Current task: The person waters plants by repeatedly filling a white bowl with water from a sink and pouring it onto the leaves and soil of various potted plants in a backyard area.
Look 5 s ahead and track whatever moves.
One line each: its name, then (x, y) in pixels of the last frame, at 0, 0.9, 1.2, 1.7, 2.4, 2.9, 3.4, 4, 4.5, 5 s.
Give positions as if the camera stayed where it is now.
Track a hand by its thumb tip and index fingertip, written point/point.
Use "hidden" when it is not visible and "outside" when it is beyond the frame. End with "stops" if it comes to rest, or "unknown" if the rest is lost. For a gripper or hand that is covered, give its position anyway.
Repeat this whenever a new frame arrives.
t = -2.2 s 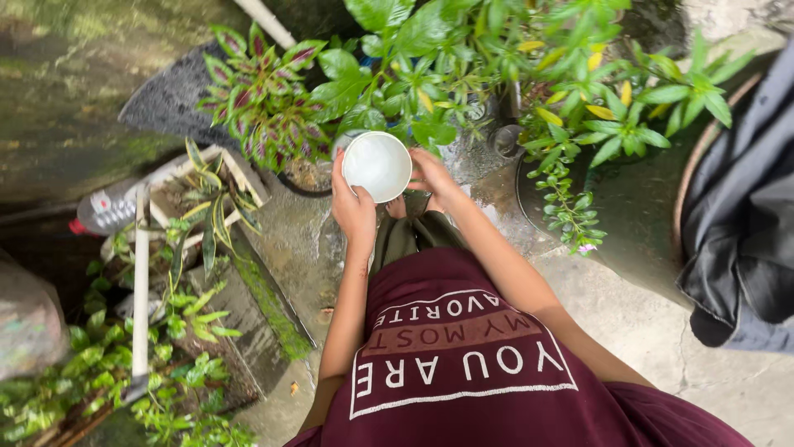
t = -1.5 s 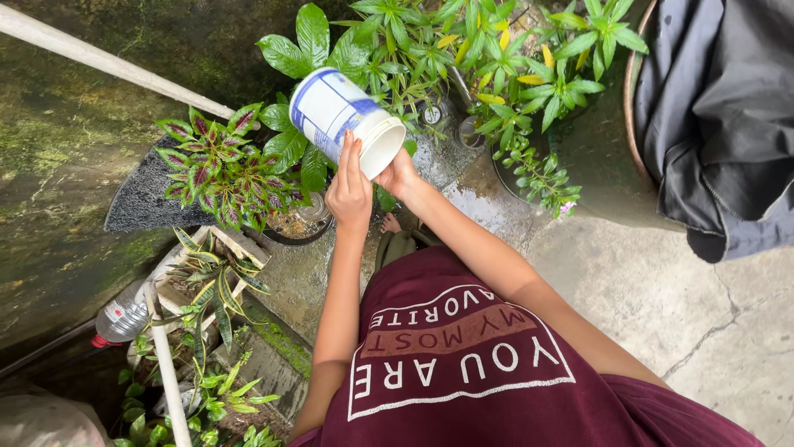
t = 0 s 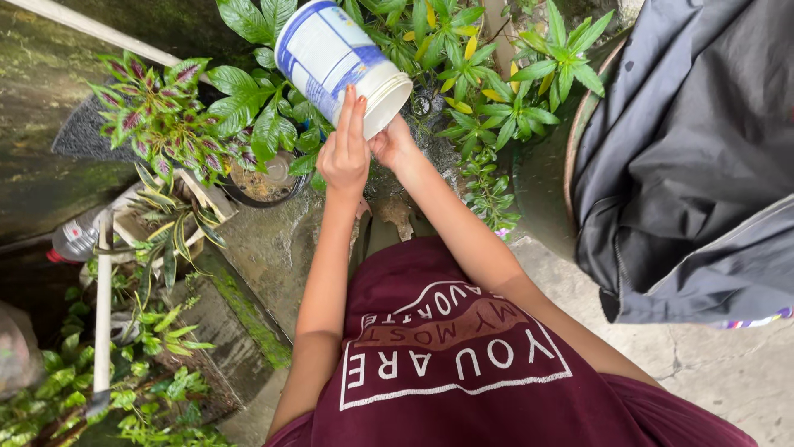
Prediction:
white plastic tub with blue label: (342, 68) (382, 145) (389, 136) (376, 74) (373, 60) (401, 108) (425, 115) (441, 49) (484, 3) (485, 9)
left hand: (347, 122)/(355, 94) (366, 171)/(343, 134) (364, 159)/(348, 120) (378, 127)/(386, 97) (378, 117)/(388, 94) (376, 135)/(359, 87) (399, 138)/(391, 91) (422, 100)/(442, 67) (459, 52)/(492, 18) (464, 54)/(488, 27)
right hand: (383, 100)/(367, 97) (467, 40)/(458, 55) (462, 98)/(446, 104) (424, 106)/(402, 99) (422, 93)/(398, 90) (551, 36)/(556, 61) (568, 50)/(569, 67) (466, 102)/(448, 99) (508, 61)/(489, 54) (494, 57)/(478, 51)

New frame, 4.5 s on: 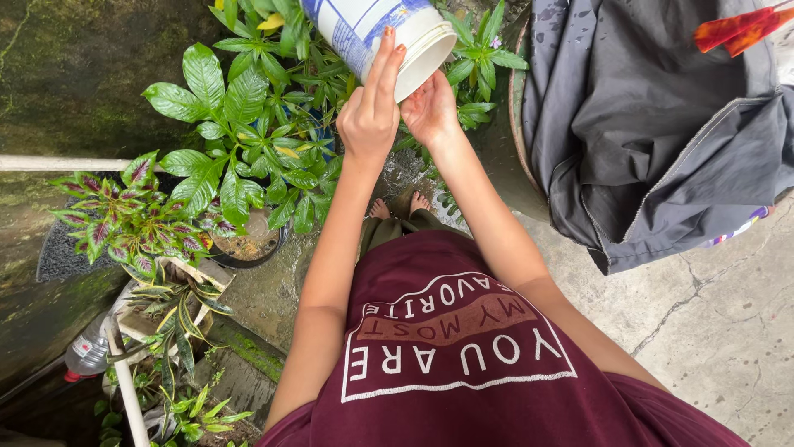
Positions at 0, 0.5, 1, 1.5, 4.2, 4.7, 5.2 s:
white plastic tub with blue label: (382, 31) (385, 36) (342, 100) (335, 139) hidden hidden outside
left hand: (376, 78)/(393, 43) (382, 79)/(392, 51) (325, 136)/(288, 87) (317, 169)/(287, 132) unknown
right hand: (432, 64)/(412, 64) (418, 65)/(401, 64) (454, 64)/(458, 88) (425, 104)/(415, 131) outside outside outside

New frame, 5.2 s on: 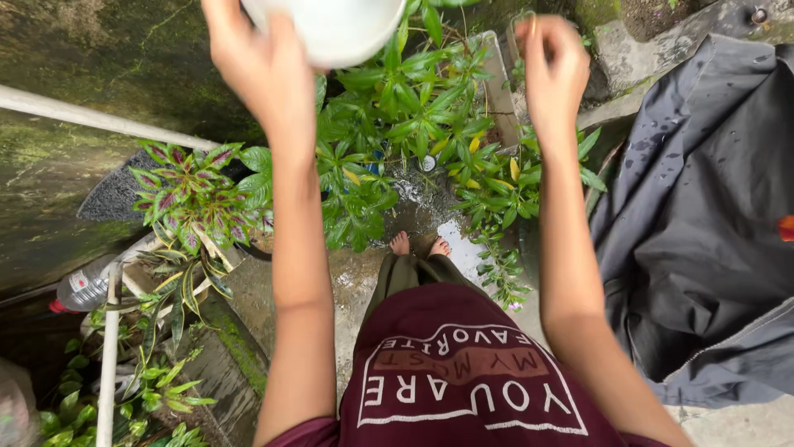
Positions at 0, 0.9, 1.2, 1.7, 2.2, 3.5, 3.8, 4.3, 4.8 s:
white plastic tub with blue label: (328, 19) (421, 250) (407, 276) (368, 348) (373, 372) (364, 243) (362, 226) (374, 209) (382, 207)
left hand: (281, 11)/outside (379, 262)/(334, 240) (394, 299)/(357, 269) (360, 372)/(319, 349) (346, 378)/(327, 359) (342, 259)/(331, 227) (340, 240)/(328, 207) (353, 223)/(341, 194) (361, 220)/(350, 193)
right hand: (531, 30)/(524, 32) (442, 292)/(445, 215) (434, 308)/(426, 237) (400, 373)/(378, 315) (397, 397)/(380, 351) (403, 76)/(424, 54) (419, 88)/(441, 70) (431, 108)/(446, 85) (451, 122)/(447, 112)

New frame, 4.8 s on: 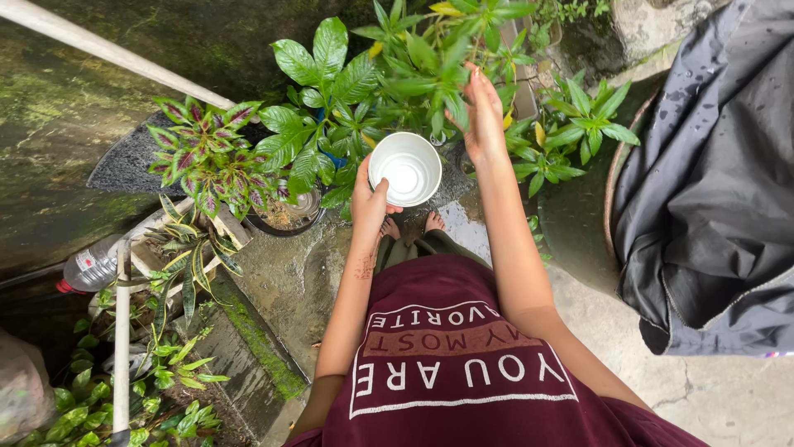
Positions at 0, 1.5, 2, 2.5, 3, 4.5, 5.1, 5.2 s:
white plastic tub with blue label: (404, 169) (407, 177) (399, 183) (384, 188) (396, 187) (424, 188) (370, 207) (360, 216)
left hand: (383, 181)/(371, 155) (386, 187)/(376, 164) (380, 192)/(370, 170) (365, 199)/(353, 176) (376, 195)/(366, 173) (405, 193)/(399, 169) (353, 230)/(341, 199) (345, 239)/(330, 210)
right hand: (478, 75)/(472, 68) (529, 80)/(513, 54) (523, 101)/(513, 93) (504, 84)/(483, 70) (542, 104)/(530, 84) (573, 142)/(568, 117) (442, 121)/(438, 117) (419, 122)/(410, 121)

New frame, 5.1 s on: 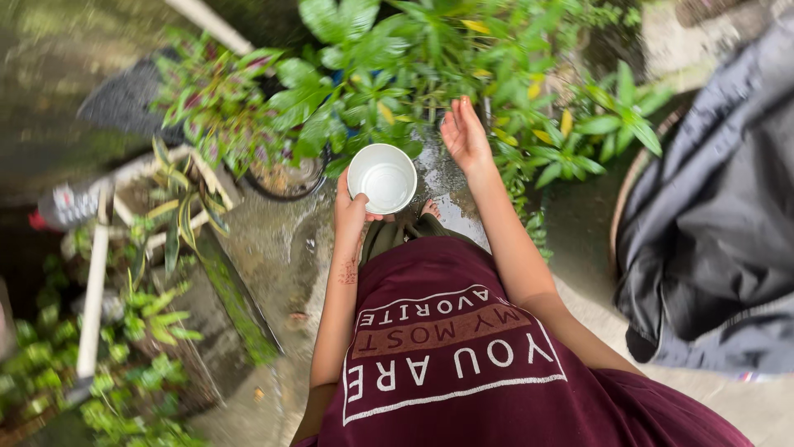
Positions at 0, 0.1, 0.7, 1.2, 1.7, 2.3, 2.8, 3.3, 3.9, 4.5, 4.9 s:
white plastic tub with blue label: (382, 179) (371, 186) (319, 228) (306, 232) (303, 248) (356, 303) (345, 420) outside outside outside outside
left hand: (362, 199)/(353, 167) (352, 207)/(340, 176) (313, 254)/(291, 234) (303, 258)/(279, 241) (303, 274)/(277, 261) (359, 332)/(331, 323) outside outside outside outside outside
right hand: (466, 103)/(462, 98) (442, 100)/(433, 98) (370, 94)/(375, 94) (301, 106)/(291, 108) (295, 114)/(280, 114) (342, 274)/(331, 272) (321, 385)/(311, 392) outside outside outside outside

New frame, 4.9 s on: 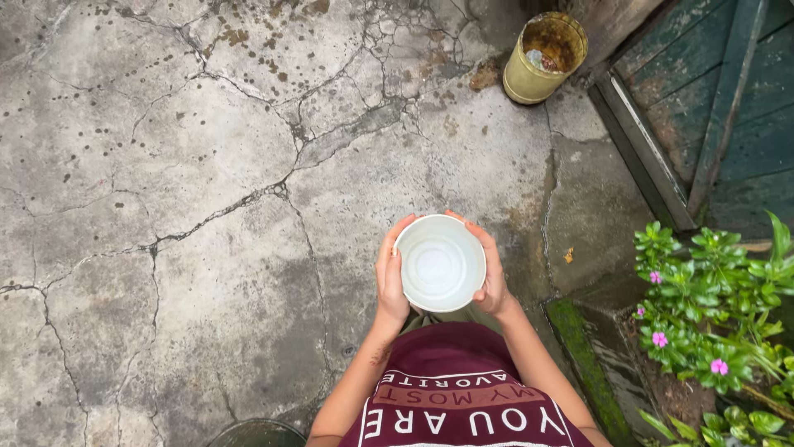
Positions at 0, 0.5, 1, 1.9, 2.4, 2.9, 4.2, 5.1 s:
white plastic tub with blue label: (438, 262) (460, 99) outside outside outside outside outside outside
left hand: (398, 252)/(410, 220) (422, 94)/(428, 73) outside outside outside outside outside outside
right hand: (482, 294)/(469, 225) (491, 99)/(480, 72) outside outside outside outside outside outside

